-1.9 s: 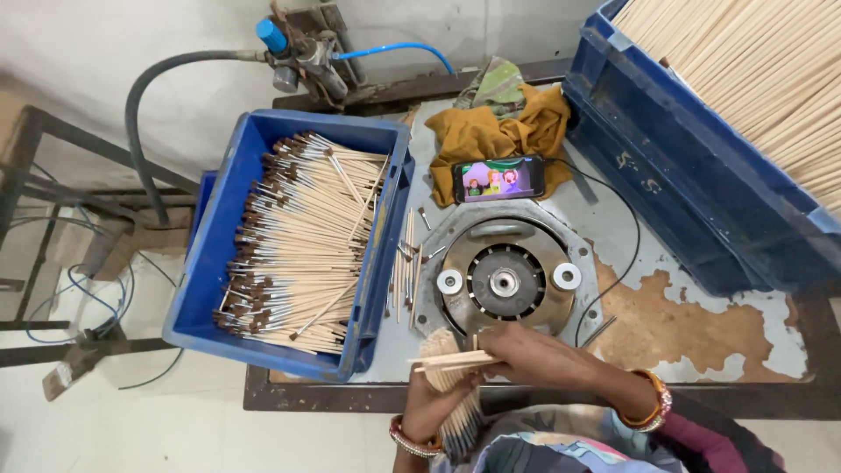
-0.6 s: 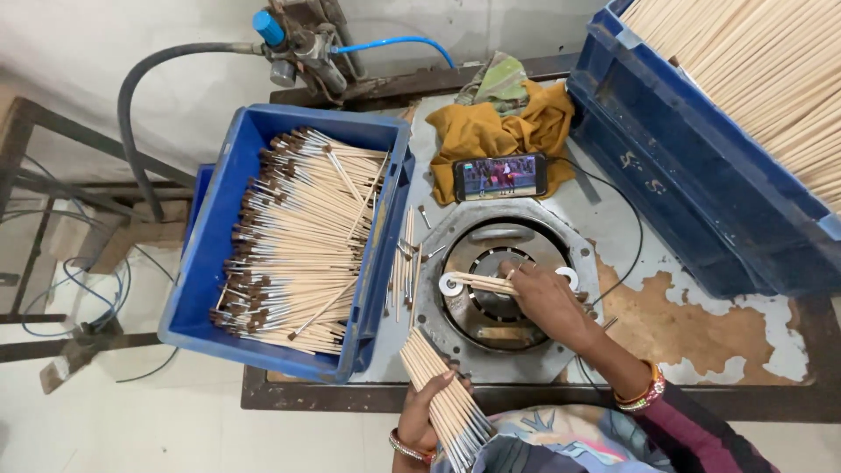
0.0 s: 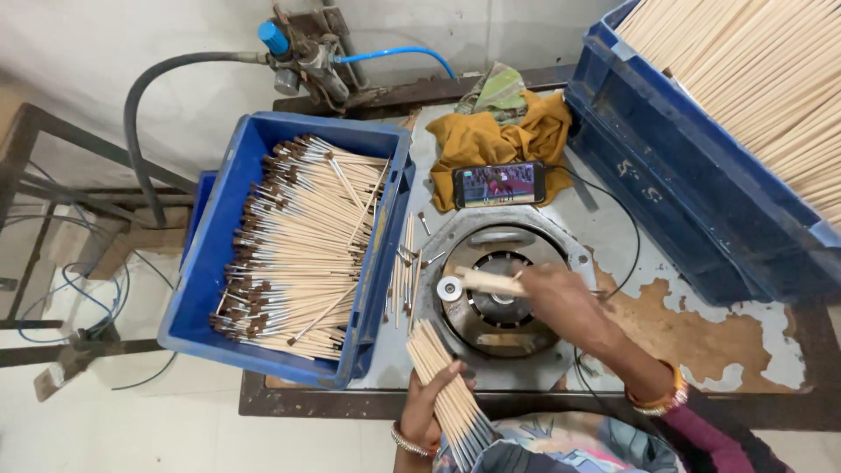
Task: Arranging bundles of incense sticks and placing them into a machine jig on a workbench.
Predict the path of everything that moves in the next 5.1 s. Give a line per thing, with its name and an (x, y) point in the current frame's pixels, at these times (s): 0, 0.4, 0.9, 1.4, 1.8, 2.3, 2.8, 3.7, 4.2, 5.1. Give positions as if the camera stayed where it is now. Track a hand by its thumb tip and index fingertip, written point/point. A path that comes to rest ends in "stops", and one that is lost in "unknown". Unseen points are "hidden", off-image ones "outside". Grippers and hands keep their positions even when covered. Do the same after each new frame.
small bundle of wooden-handled brushes: (519, 286) (515, 296) (518, 290) (492, 359) (514, 295) (510, 337) (511, 292) (509, 310) (551, 296) (531, 292)
left hand: (455, 365)/(454, 358) (457, 377)/(455, 366) (450, 367)/(448, 358) (471, 383)/(463, 357) (451, 375)/(448, 368) (471, 376)/(464, 355) (456, 380)/(454, 368) (461, 381)/(456, 367) (458, 369)/(455, 359) (457, 366)/(454, 358)
right hand: (531, 288)/(522, 277) (512, 303)/(503, 287) (527, 291)/(512, 274) (492, 362)/(491, 343) (518, 294)/(507, 276) (498, 348)/(498, 329) (515, 298)/(504, 279) (496, 320)/(496, 296) (544, 305)/(531, 283) (532, 295)/(518, 278)

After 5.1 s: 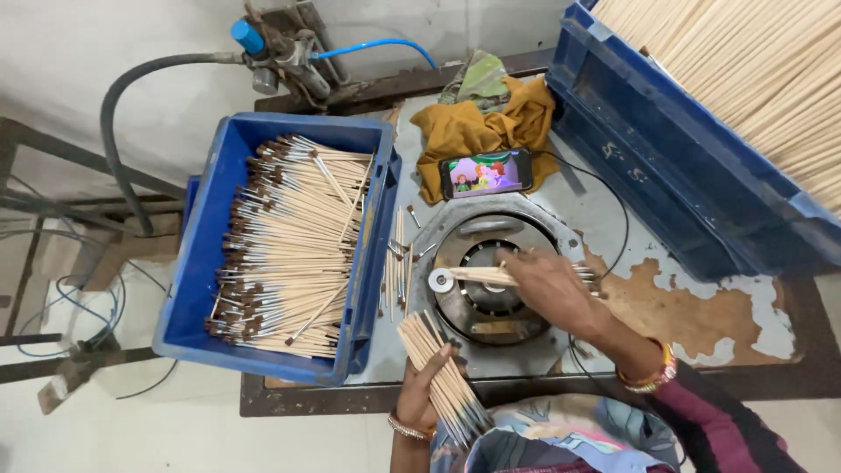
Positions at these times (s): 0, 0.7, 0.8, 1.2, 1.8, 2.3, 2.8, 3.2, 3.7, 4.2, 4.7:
large bundle of wooden-handled brushes: (442, 376) (445, 375) (436, 368) (442, 376) (449, 380) (454, 374) (446, 384) (443, 370) (436, 375) (438, 379) (459, 379)
small bundle of wooden-handled brushes: (515, 277) (516, 312) (515, 272) (500, 273) (509, 281) (497, 345) (501, 284) (512, 300) (519, 283) (494, 311) (493, 355)
left hand: (448, 355)/(445, 347) (462, 361)/(455, 342) (449, 351)/(446, 341) (451, 365)/(449, 350) (446, 358)/(447, 348) (474, 367)/(469, 346) (451, 366)/(453, 359) (468, 369)/(461, 350) (447, 356)/(444, 350) (460, 371)/(454, 354) (489, 387)/(482, 361)
right hand: (516, 280)/(502, 264) (508, 317)/(499, 301) (517, 287)/(502, 268) (499, 283)/(500, 271) (513, 279)/(500, 259) (489, 353)/(484, 328) (506, 285)/(496, 271) (498, 326)/(490, 304) (522, 283)/(511, 266) (486, 307)/(482, 281) (497, 369)/(488, 341)

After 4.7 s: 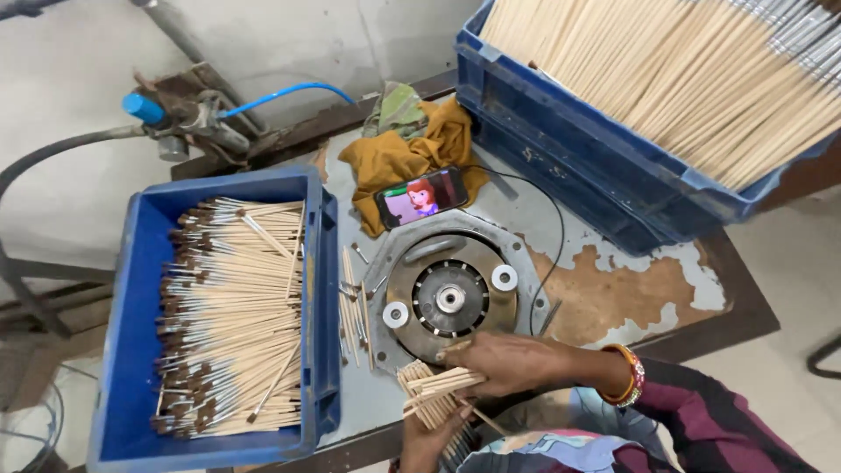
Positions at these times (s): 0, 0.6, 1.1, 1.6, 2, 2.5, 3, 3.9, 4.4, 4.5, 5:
large bundle of wooden-handled brushes: (436, 410) (421, 417) (414, 416) (421, 424) (422, 440) (389, 419) (422, 414) (425, 413) (422, 404) (416, 400) (422, 416)
small bundle of wooden-handled brushes: (460, 381) (463, 304) (510, 257) (528, 245) (507, 261) (458, 292) (499, 349) (455, 303) (448, 373) (479, 325) (454, 300)
left hand: (467, 411)/(456, 385) (420, 397)/(419, 389) (418, 397)/(418, 390) (433, 408)/(425, 395) (438, 428)/(435, 404) (404, 409)/(394, 381) (434, 402)/(429, 386) (423, 390)/(418, 376) (440, 398)/(426, 373) (434, 392)/(423, 369) (432, 402)/(428, 386)
right hand: (465, 395)/(453, 368) (462, 305)/(448, 291) (496, 267)/(490, 251) (508, 269)/(511, 252) (481, 290)/(482, 282) (453, 298)/(443, 278) (472, 369)/(470, 358) (452, 303)/(443, 287) (444, 378)/(439, 359) (455, 338)/(452, 324) (452, 306)/(444, 291)

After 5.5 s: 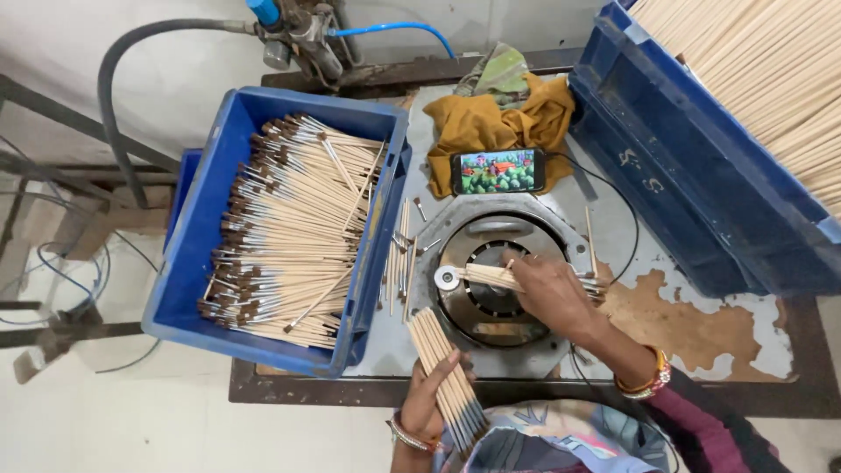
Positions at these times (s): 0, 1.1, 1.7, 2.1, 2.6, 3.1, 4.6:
large bundle of wooden-handled brushes: (447, 377) (438, 377) (449, 367) (442, 367) (431, 362) (446, 356) (451, 382)
small bundle of wooden-handled brushes: (515, 280) (508, 281) (517, 282) (495, 319) (513, 283) (498, 341) (679, 299)
left hand: (454, 356)/(452, 348) (453, 368)/(455, 357) (452, 344)/(450, 334) (461, 361)/(458, 344) (448, 351)/(443, 338) (473, 356)/(468, 340) (458, 358)/(459, 354)
right hand: (522, 284)/(515, 261) (505, 287)/(500, 267) (518, 288)/(506, 260) (492, 318)/(484, 295) (512, 290)/(504, 263) (499, 350)/(487, 331) (685, 306)/(664, 271)

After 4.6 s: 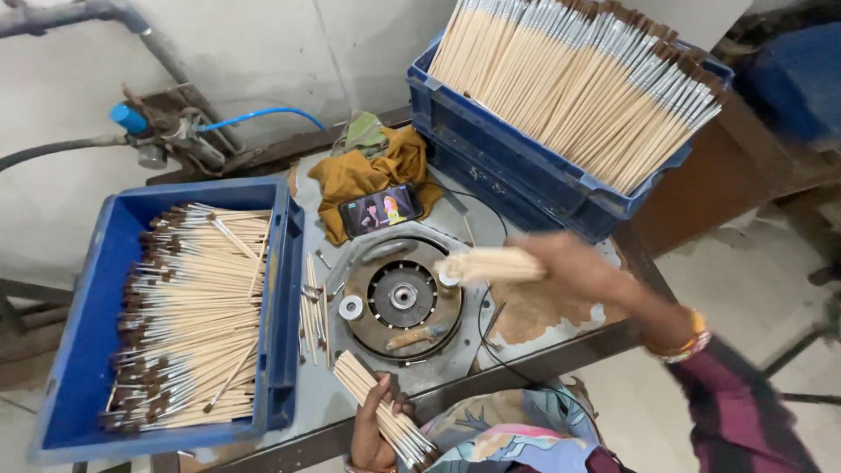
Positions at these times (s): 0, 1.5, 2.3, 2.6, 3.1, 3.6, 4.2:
large bundle of wooden-handled brushes: (384, 410) (381, 414) (377, 417) (379, 416) (383, 406) (360, 398) (364, 401)
small bundle of wooden-handled brushes: (519, 265) (571, 78) (562, 80) (562, 80) hidden hidden hidden
thin bunch of wooden-handled brushes: hidden hidden hidden hidden hidden (430, 254) (394, 285)
right hand: (526, 270)/(503, 249) (535, 94)/(551, 80) (507, 121)/(495, 85) (506, 117)/(497, 82) (446, 313)/(430, 294) (435, 252)/(432, 265) (396, 297)/(391, 296)

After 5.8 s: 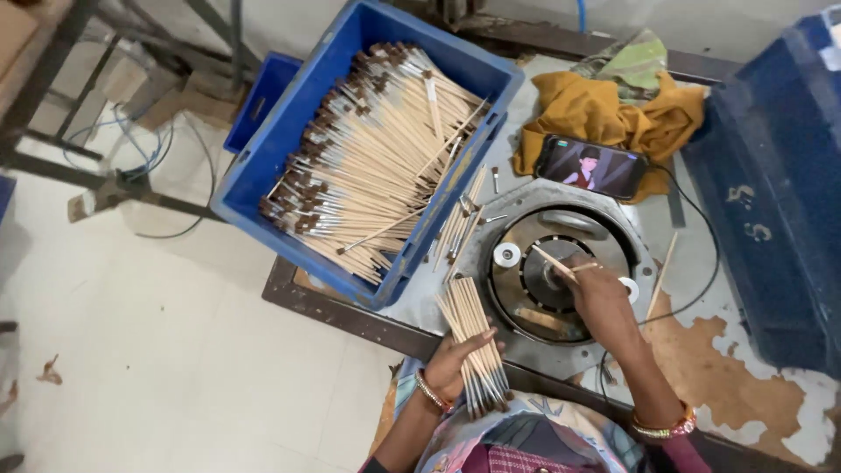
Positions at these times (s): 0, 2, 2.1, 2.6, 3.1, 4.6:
large bundle of wooden-handled brushes: (474, 344) (468, 331) (464, 324) (473, 337) (476, 341) (474, 329)
thin bunch of wooden-handled brushes: (565, 269) (553, 310) (598, 283) (567, 287) (569, 273) (596, 277)
right hand: (566, 274)/(570, 268) (561, 323)/(565, 309) (582, 294)/(584, 279) (556, 298)/(552, 271) (583, 280)/(577, 257) (589, 294)/(583, 274)

